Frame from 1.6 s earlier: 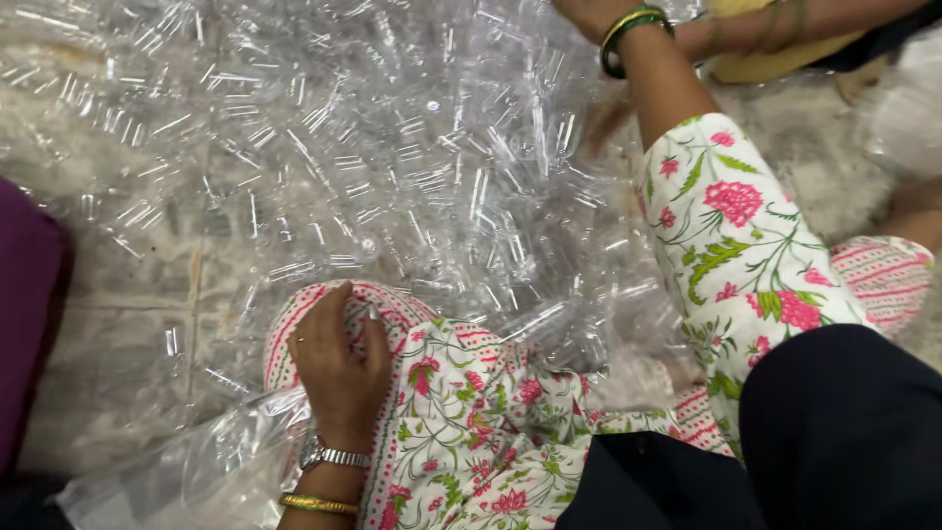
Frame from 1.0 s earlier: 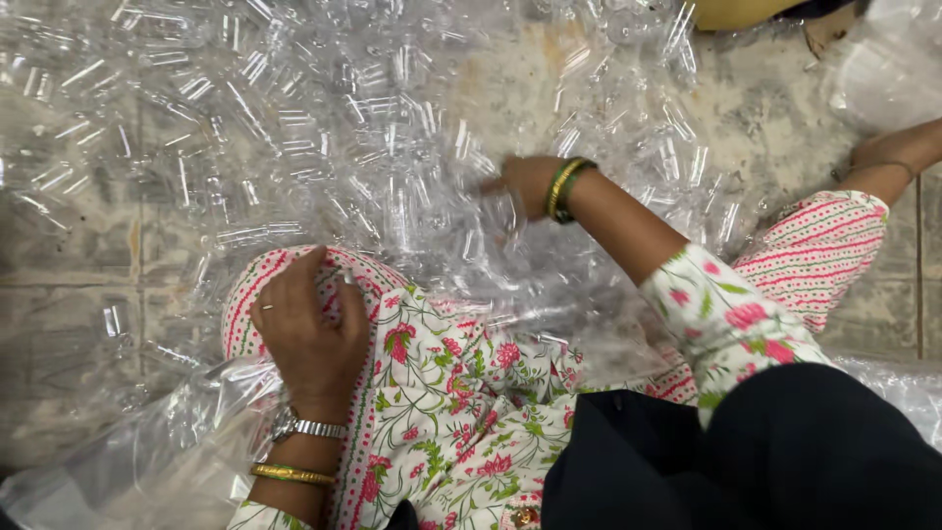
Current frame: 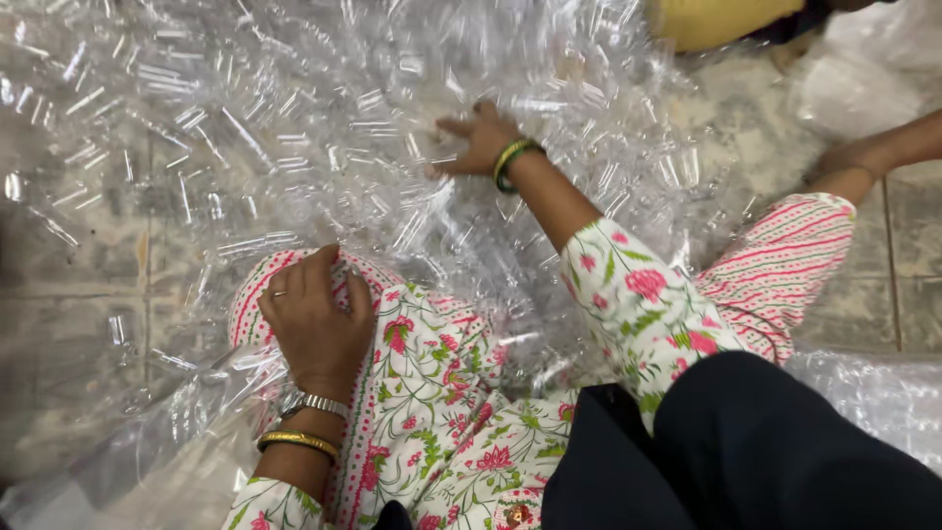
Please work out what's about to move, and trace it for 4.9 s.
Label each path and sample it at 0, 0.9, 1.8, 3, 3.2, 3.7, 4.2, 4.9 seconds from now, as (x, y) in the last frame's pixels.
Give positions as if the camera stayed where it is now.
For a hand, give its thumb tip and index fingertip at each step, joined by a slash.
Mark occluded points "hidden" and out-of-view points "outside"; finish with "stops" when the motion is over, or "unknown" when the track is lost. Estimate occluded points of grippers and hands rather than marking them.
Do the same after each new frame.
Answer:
row of clear plastic bottles: hidden hidden (484, 305) (494, 362) (489, 362) (506, 352) (513, 368) (508, 372)
left hand: (353, 273)/(335, 248) (380, 290)/(371, 274) (486, 343)/(421, 274) (461, 326)/(500, 323) (466, 331)/(499, 325) (517, 364)/(502, 323) (541, 391)/(482, 308) (535, 387)/(470, 310)
right hand: (437, 176)/(439, 124) (503, 243)/(490, 229) (561, 294)/(598, 226) (623, 303)/(647, 209) (605, 315)/(635, 217) (545, 332)/(540, 330) (607, 282)/(642, 214) (530, 369)/(589, 247)

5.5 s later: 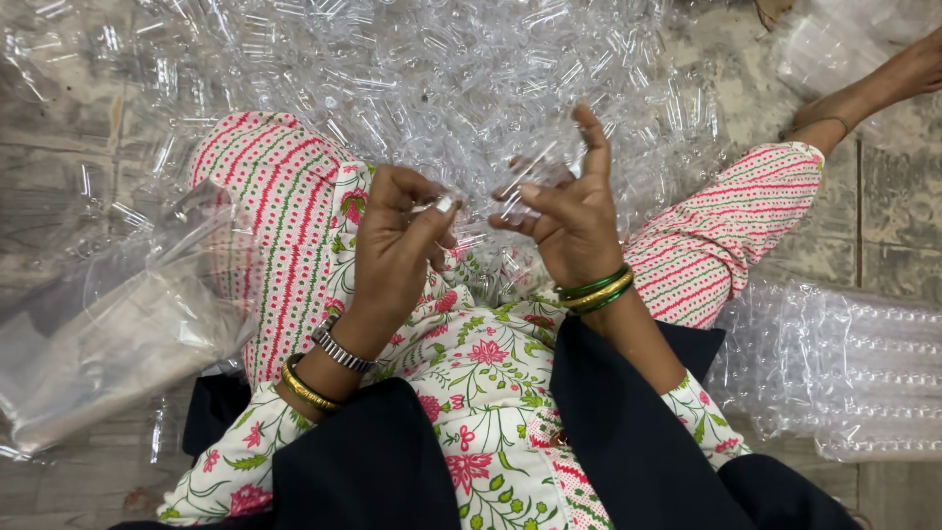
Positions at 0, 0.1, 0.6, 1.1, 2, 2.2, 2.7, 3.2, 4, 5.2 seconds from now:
row of clear plastic bottles: (445, 218) (441, 216) (435, 214) (437, 222) (465, 240) (464, 241) (433, 252) (427, 228) (438, 248) (441, 233)
left hand: (445, 204)/(431, 193) (430, 201)/(424, 193) (418, 205)/(420, 191) (418, 201)/(424, 200) (438, 242)/(441, 228) (430, 241)/(433, 233) (403, 200)/(423, 202) (371, 191)/(412, 181) (421, 218)/(448, 204) (454, 234)/(418, 171)
right hand: (532, 189)/(585, 104) (522, 198)/(571, 108) (508, 213)/(576, 102) (509, 211)/(586, 101) (491, 248)/(555, 115) (491, 258)/(545, 123) (515, 189)/(600, 104) (481, 187)/(469, 153) (512, 158)/(511, 123) (469, 216)/(459, 205)

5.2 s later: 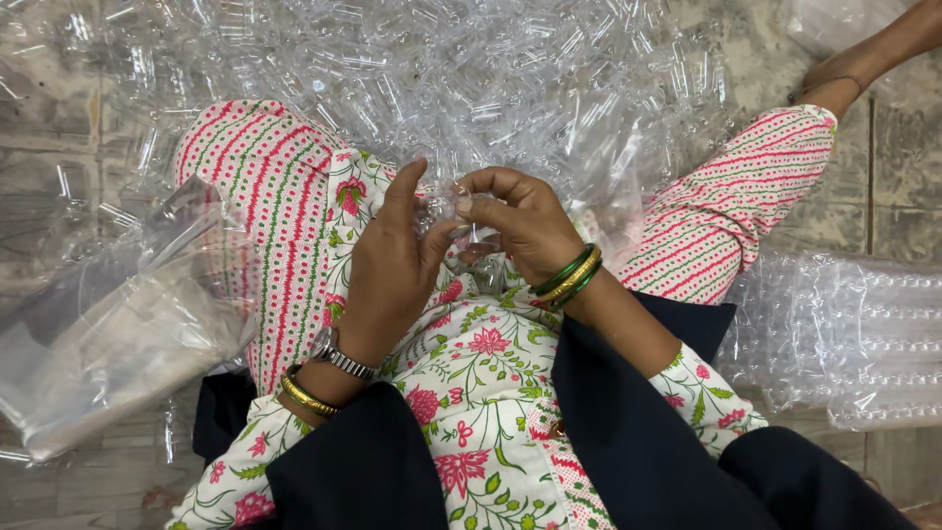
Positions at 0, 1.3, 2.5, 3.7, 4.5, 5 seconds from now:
row of clear plastic bottles: (442, 221) (399, 213) (420, 262) (437, 237) (386, 241) (390, 244)
left hand: (456, 221)/(415, 158) (369, 187)/(405, 184) (420, 214)/(434, 213) (432, 218)/(457, 207) (366, 184)/(380, 142) (373, 186)/(383, 144)
right hand: (470, 201)/(459, 190) (476, 153)/(479, 131) (468, 169)/(481, 145) (468, 212)/(443, 161) (462, 132)/(457, 118) (431, 159)/(429, 125)

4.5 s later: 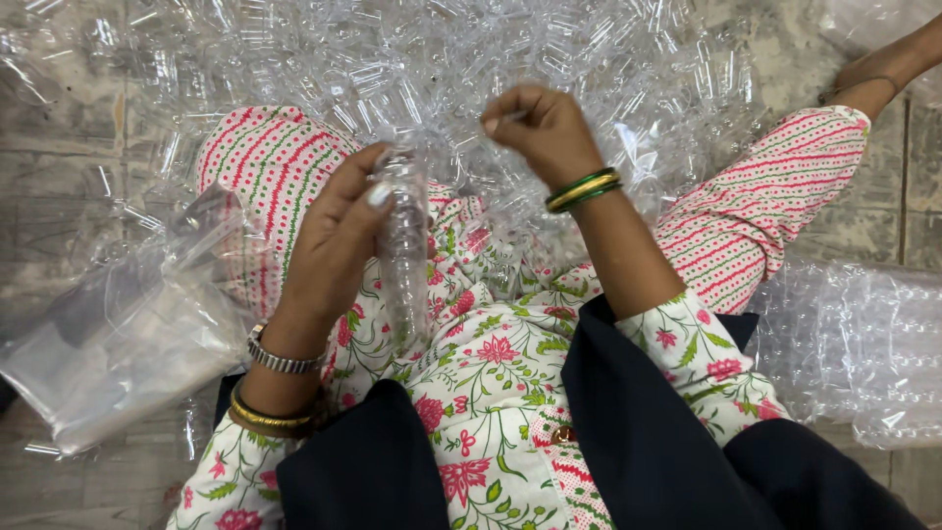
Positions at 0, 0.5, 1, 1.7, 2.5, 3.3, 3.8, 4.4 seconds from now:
row of clear plastic bottles: (403, 250) (408, 253) (448, 249) (458, 244) (565, 227) (923, 120) outside outside
clear plastic bag: (633, 169) (633, 169) (633, 169) (633, 169) (633, 169) (876, 135) hidden (643, 136)
left hand: (385, 194)/(399, 150) (392, 195)/(402, 152) (450, 201)/(442, 153) (457, 208)/(425, 125) (558, 240)/(589, 134) (698, 59)/(730, 76) (619, 139)/(609, 161) (365, 55)/(371, 62)
right hand: (480, 137)/(476, 122) (448, 163)/(446, 129) (500, 111)/(443, 99) (492, 185)/(512, 109) (600, 316)/(604, 264) (764, 218)/(802, 131) outside outside

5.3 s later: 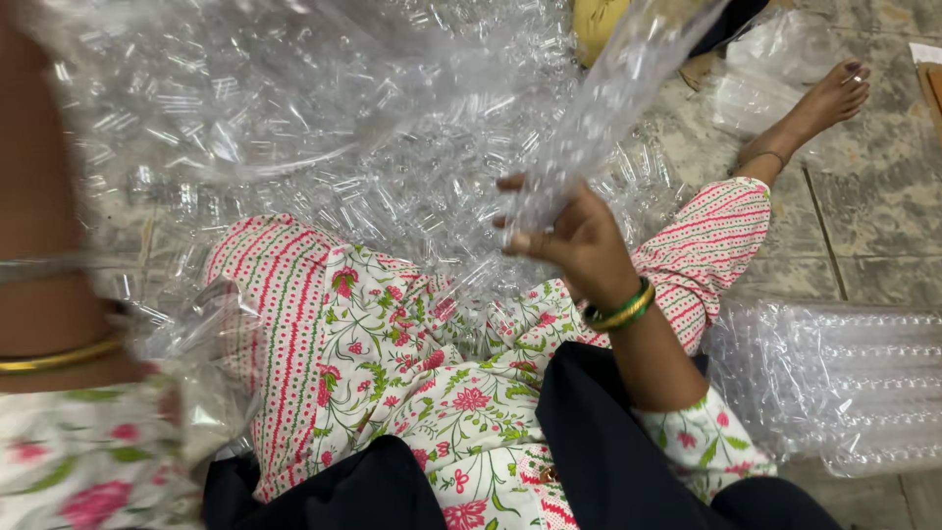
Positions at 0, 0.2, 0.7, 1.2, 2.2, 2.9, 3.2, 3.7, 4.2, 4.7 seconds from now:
row of clear plastic bottles: (606, 110) (602, 171) (568, 178) (577, 166) (452, 219) (439, 245) (461, 295) (453, 275) hidden hidden
clear plastic bag: (280, 96) (387, 123) (378, 234) (378, 197) (359, 149) (478, 268) (517, 322) (504, 314) (469, 304) (469, 304)
row of clear plastic bottles: hidden hidden hidden hidden hidden hidden hidden hidden (451, 258) (412, 245)
left hand: (35, 31)/(40, 25) (370, 134)/(386, 111) (494, 273)/(492, 268) (407, 253)/(419, 252) (433, 295)/(486, 219) (544, 384)/(612, 314) (508, 418)/(559, 370) (465, 320)/(477, 314) (466, 273)/(448, 232) (419, 249)/(410, 219)
right hand: (518, 242)/(520, 182) (504, 301)/(494, 249) (512, 307)/(519, 266) (500, 275)/(514, 238) (503, 312)/(519, 267) (462, 319)/(457, 256) (526, 374)/(485, 339) (507, 233)/(524, 200) (485, 215)/(499, 170) (453, 181)/(469, 154)

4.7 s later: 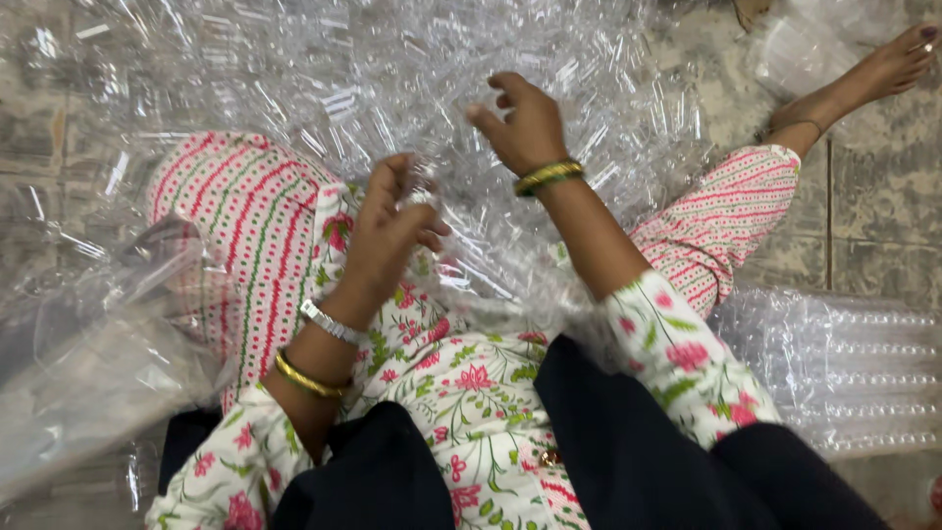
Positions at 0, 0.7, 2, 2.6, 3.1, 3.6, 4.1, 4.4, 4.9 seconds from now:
row of clear plastic bottles: (422, 191) (422, 208) (426, 213) (434, 228) (442, 210) (461, 199) (457, 210) (454, 211) (447, 202)
left hand: (432, 198)/(421, 157) (404, 183)/(433, 172) (423, 189)/(425, 160) (429, 192)/(446, 190) (421, 193)/(435, 169) (446, 209)/(451, 170) (446, 209)/(451, 170) (443, 210)/(447, 168) (432, 201)/(441, 160)
right hand: (470, 109)/(492, 77) (448, 156)/(446, 117) (462, 162)/(460, 148) (502, 110)/(530, 88) (488, 180)/(496, 149) (528, 138)/(515, 135) (526, 150)/(562, 111) (500, 194)/(512, 139) (514, 188)/(522, 132)

